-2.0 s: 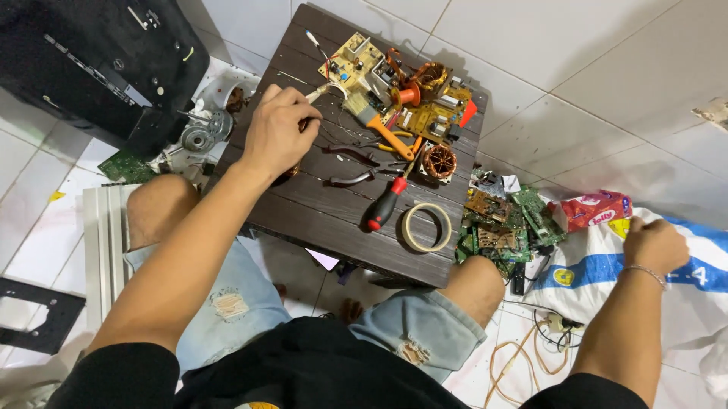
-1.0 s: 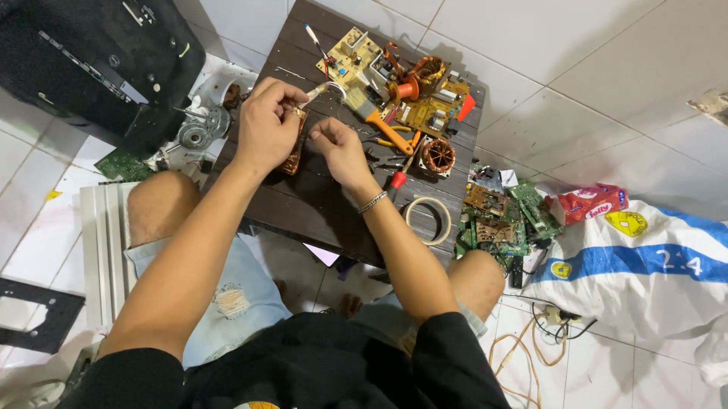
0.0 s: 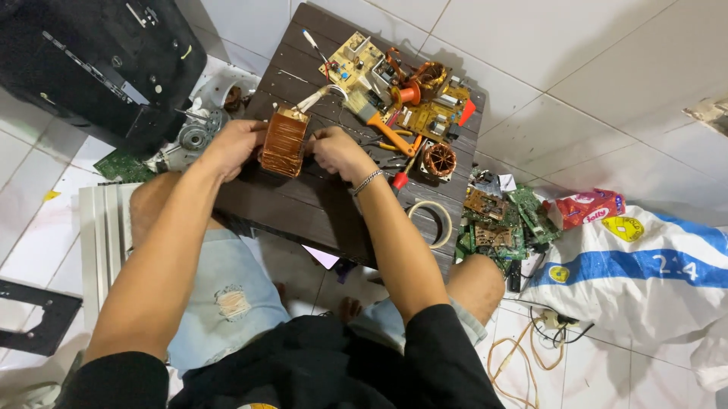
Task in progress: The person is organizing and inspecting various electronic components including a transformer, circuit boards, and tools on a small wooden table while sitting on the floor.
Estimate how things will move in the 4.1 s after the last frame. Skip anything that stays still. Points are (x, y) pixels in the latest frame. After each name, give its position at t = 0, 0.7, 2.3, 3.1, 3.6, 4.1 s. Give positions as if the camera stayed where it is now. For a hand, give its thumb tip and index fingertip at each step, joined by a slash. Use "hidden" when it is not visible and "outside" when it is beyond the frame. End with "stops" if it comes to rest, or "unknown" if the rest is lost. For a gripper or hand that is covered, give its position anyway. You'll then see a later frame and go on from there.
copper-wound transformer coil with white leads: (283, 143) (281, 146) (281, 131) stops
left hand: (277, 135)/(280, 131) (271, 138)/(282, 134) (373, 342)/(377, 302) unknown
right hand: (304, 146)/(309, 151) (301, 152)/(308, 169) (323, 115)/(323, 114) (314, 125)/(314, 126) (312, 136)/(311, 134) (303, 133)/(308, 139)

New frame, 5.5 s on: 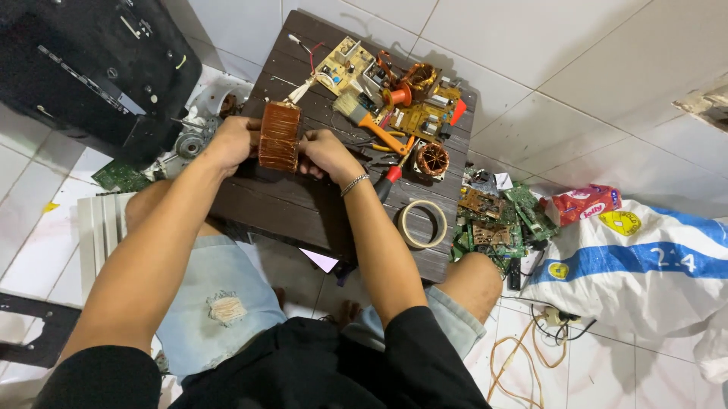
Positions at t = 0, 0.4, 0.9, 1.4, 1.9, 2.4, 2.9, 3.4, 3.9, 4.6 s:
left hand: (274, 132)/(278, 132) (270, 137)/(270, 131) (236, 100)/(237, 111) (303, 124)/(299, 100) (367, 315)/(358, 264) (275, 173)/(255, 128) (298, 142)/(266, 102) (298, 136)/(263, 100) (264, 126)/(265, 125) (268, 128)/(270, 123)
right hand: (291, 145)/(300, 155) (293, 117)/(309, 94) (272, 135)/(287, 99) (316, 96)/(300, 123) (310, 114)/(307, 121) (308, 116)/(312, 123) (313, 116)/(315, 121) (302, 130)/(303, 134) (295, 134)/(294, 145) (293, 132)/(296, 144)

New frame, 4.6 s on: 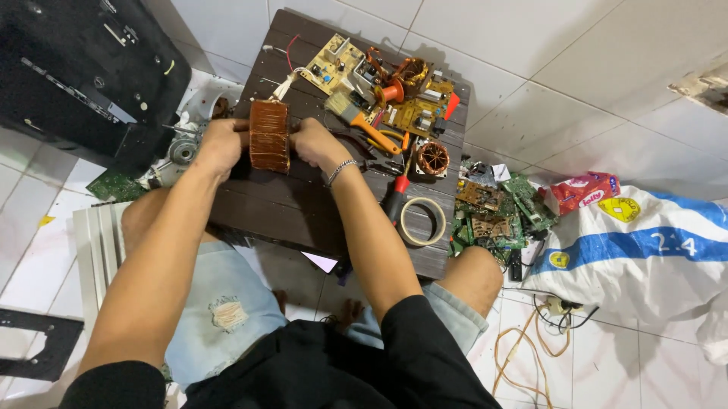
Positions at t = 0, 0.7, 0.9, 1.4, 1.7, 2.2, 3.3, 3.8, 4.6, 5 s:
copper-wound transformer coil with white leads: (270, 135) (265, 136) (265, 136) (264, 138) (264, 138) (264, 138) (264, 144) (264, 147) (262, 150) (261, 156)
left hand: (260, 135)/(262, 129) (234, 119)/(239, 123) (177, 74)/(185, 89) (351, 205)/(363, 147) (367, 349)/(366, 306) (227, 128)/(204, 108) (270, 125)/(247, 111) (264, 136)/(242, 112) (262, 132)/(241, 129) (240, 127)/(239, 132)
right hand: (285, 137)/(289, 149) (254, 130)/(269, 95) (256, 136)/(268, 99) (285, 84)/(265, 87) (308, 93)/(292, 82) (293, 110)/(294, 115) (288, 86)/(287, 91) (265, 77)/(272, 74) (286, 146)/(285, 151) (278, 152)/(283, 157)

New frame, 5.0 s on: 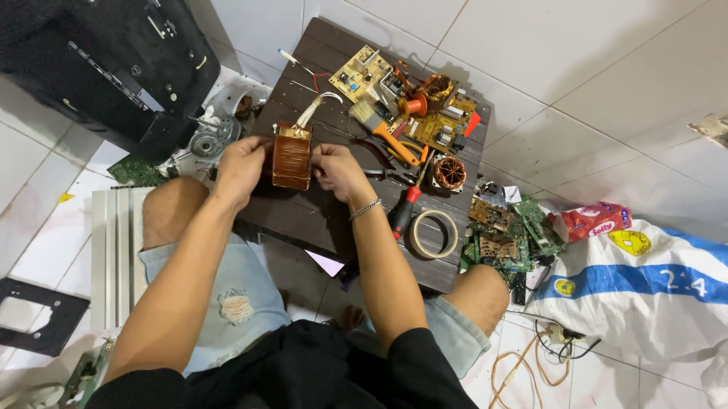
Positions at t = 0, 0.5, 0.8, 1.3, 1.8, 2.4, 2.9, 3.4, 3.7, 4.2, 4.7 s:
copper-wound transformer coil with white leads: (291, 157) (296, 157) (297, 146) (296, 138) (294, 128) (293, 116) (290, 120) (286, 123) (282, 127) (290, 127) (292, 128)
left hand: (274, 127)/(271, 131) (282, 134)/(279, 134) (290, 134)/(287, 133) (283, 135)/(287, 133) (292, 127)/(291, 123) (280, 107)/(285, 115) (282, 121)/(284, 120) (276, 126)/(278, 121) (275, 130)/(278, 128) (278, 126)/(279, 123) (282, 128)/(284, 124)
right hand: (307, 155)/(311, 160) (312, 153)/(314, 157) (308, 145)/(310, 148) (310, 141)/(315, 144) (314, 131)/(315, 134) (308, 120)/(307, 122) (308, 127)/(310, 127) (308, 128)/(308, 130) (307, 135)/(315, 141) (311, 134)/(315, 146) (312, 127)/(318, 100)

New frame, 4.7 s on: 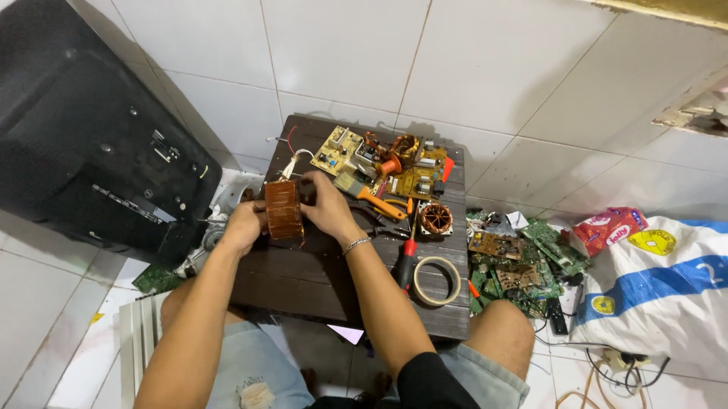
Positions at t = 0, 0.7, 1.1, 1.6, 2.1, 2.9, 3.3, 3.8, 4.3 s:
left hand: (276, 212)/(277, 207) (253, 196)/(252, 205) (255, 163)/(262, 170) (286, 178)/(296, 168) (363, 265)/(364, 226) (341, 261)/(316, 246) (304, 224)/(262, 201) (303, 222)/(265, 199) (262, 210)/(261, 210)
right hand: (298, 206)/(300, 182) (305, 206)/(284, 185) (304, 200)/(286, 191) (313, 184)/(297, 199) (304, 209)/(305, 210) (298, 202)/(296, 201) (283, 183)/(281, 181) (310, 199)/(306, 200) (309, 216)/(306, 217)

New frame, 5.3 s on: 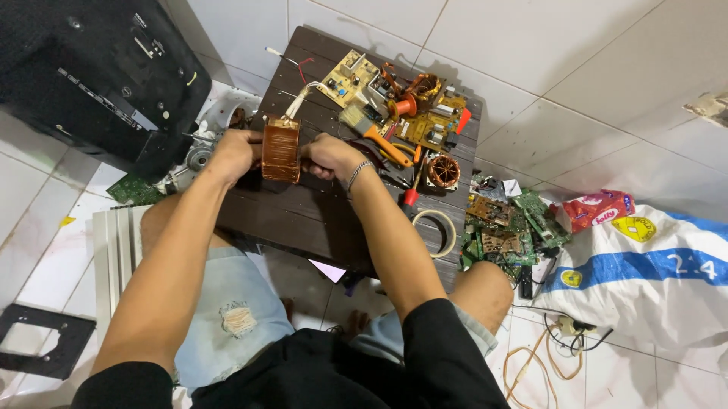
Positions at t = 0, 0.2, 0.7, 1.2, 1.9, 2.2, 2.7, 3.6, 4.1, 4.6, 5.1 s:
left hand: (267, 147)/(274, 141) (270, 150)/(279, 145) (266, 142)/(281, 143) (271, 149)/(280, 142) (270, 152)/(277, 141) (271, 152)/(277, 144) (279, 154)/(281, 147) (272, 149)/(278, 146) (246, 129)/(246, 133) (268, 97)/(281, 89) (310, 172)/(311, 162)
right hand: (299, 157)/(305, 169) (306, 153)/(312, 165) (303, 149)/(310, 153) (297, 150)/(305, 151) (308, 148)/(303, 146) (307, 157)/(294, 152) (306, 153)/(297, 153) (311, 142)/(311, 136) (268, 162)/(284, 120) (296, 136)/(288, 124) (283, 110)/(282, 123)

